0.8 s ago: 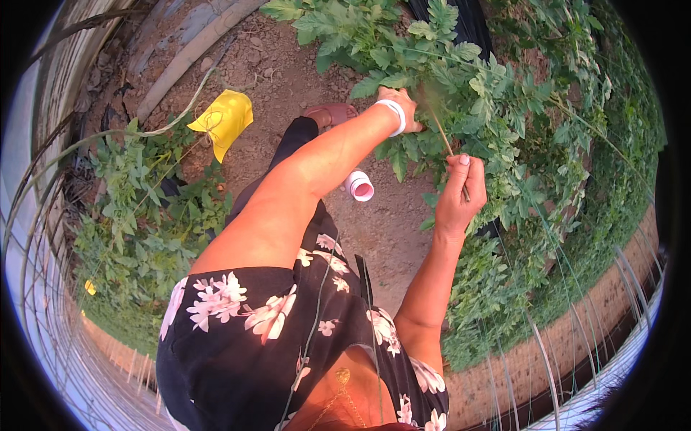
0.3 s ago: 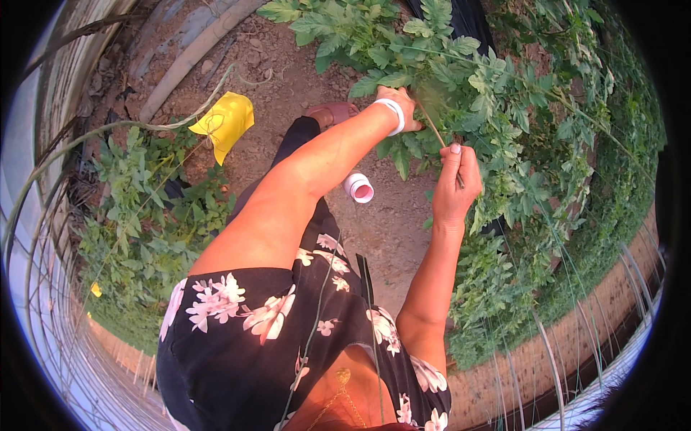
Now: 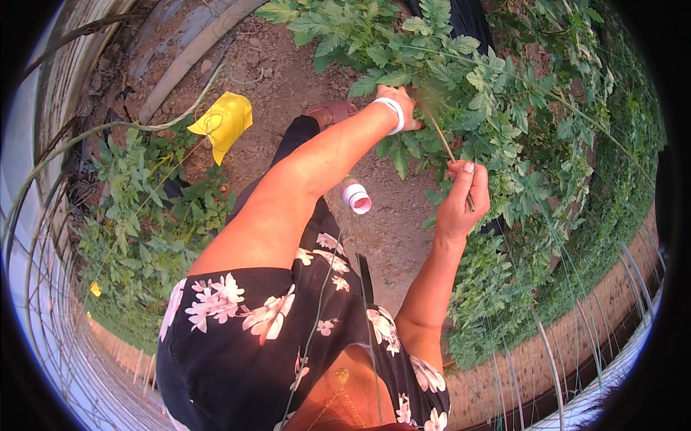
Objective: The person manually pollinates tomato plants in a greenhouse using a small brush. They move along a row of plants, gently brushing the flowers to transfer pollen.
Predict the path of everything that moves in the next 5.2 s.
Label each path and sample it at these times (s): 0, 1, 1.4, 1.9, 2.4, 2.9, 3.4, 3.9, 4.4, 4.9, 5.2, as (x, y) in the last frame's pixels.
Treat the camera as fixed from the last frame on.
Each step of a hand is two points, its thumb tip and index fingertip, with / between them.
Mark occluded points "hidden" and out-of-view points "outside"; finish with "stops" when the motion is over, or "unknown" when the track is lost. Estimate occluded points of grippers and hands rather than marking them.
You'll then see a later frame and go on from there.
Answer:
thin wooden brush with red tip: (448, 150) (447, 208) (451, 235) (439, 254) (431, 271) (434, 276) (428, 267) (424, 250) (436, 238) (440, 238) (446, 236)
small green tomato sprig: hidden hidden hidden hidden hidden (339, 140) (362, 154) stops
left hand: (419, 126)/(409, 103) (419, 115)/(413, 98) (435, 84)/(429, 86) (439, 90)/(437, 85) (420, 74)/(414, 71) (351, 166)/(352, 159) (457, 103)/(460, 107) (493, 64)/(491, 62) (469, 76)/(466, 75) (428, 107)/(430, 103) (439, 132)/(457, 132)
right hand: (469, 164)/(456, 168) (462, 273)/(449, 265) (464, 313)/(451, 304) (446, 323)/(434, 317) (432, 329)/(421, 323) (424, 322)/(415, 316) (416, 313)/(409, 306) (415, 303)/(407, 297) (427, 296)/(418, 292) (436, 298)/(425, 293) (443, 297)/(432, 292)

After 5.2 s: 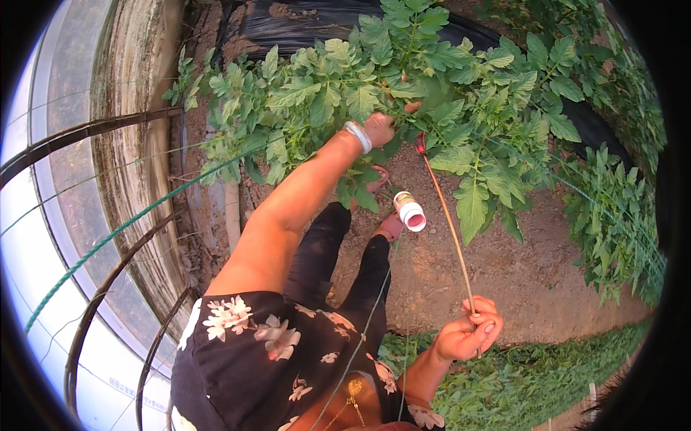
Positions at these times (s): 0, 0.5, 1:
left hand: (396, 127)/(412, 107) (386, 117)/(388, 90) (370, 115)/(379, 94)

